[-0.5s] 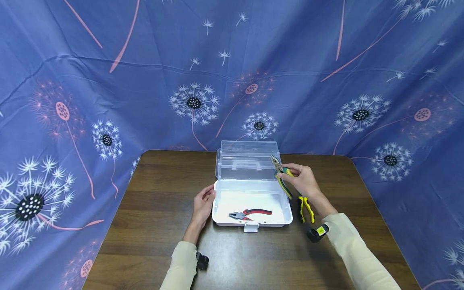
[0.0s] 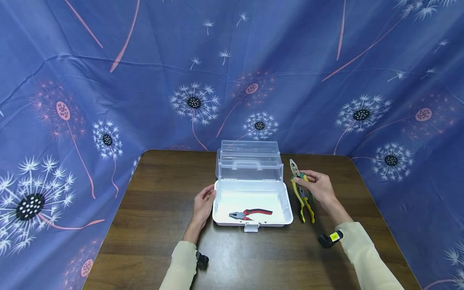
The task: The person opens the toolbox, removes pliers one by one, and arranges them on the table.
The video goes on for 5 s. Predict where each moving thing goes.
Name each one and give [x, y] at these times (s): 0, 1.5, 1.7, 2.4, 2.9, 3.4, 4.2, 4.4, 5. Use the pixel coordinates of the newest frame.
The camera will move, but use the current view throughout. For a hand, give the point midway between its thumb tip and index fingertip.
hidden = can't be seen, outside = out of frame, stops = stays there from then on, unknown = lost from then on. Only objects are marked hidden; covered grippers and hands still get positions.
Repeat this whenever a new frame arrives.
green and yellow pliers: [300, 178] [324, 201] [325, 203] stops
right hand: [303, 176] [328, 199] [330, 199] [329, 197] [316, 188] [297, 186] [270, 200] [264, 204] [254, 211]

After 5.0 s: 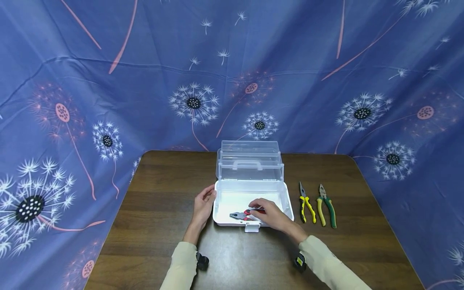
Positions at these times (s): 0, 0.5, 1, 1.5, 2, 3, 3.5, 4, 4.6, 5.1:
red and black pliers: [249, 214] [249, 214] [249, 214] [250, 212] [257, 209] [285, 193] [306, 192] [323, 198] [346, 200] [349, 204]
right hand: [255, 212] [252, 216] [251, 219] [249, 218] [255, 215] [290, 188] [313, 184] [330, 190] [353, 194] [356, 198]

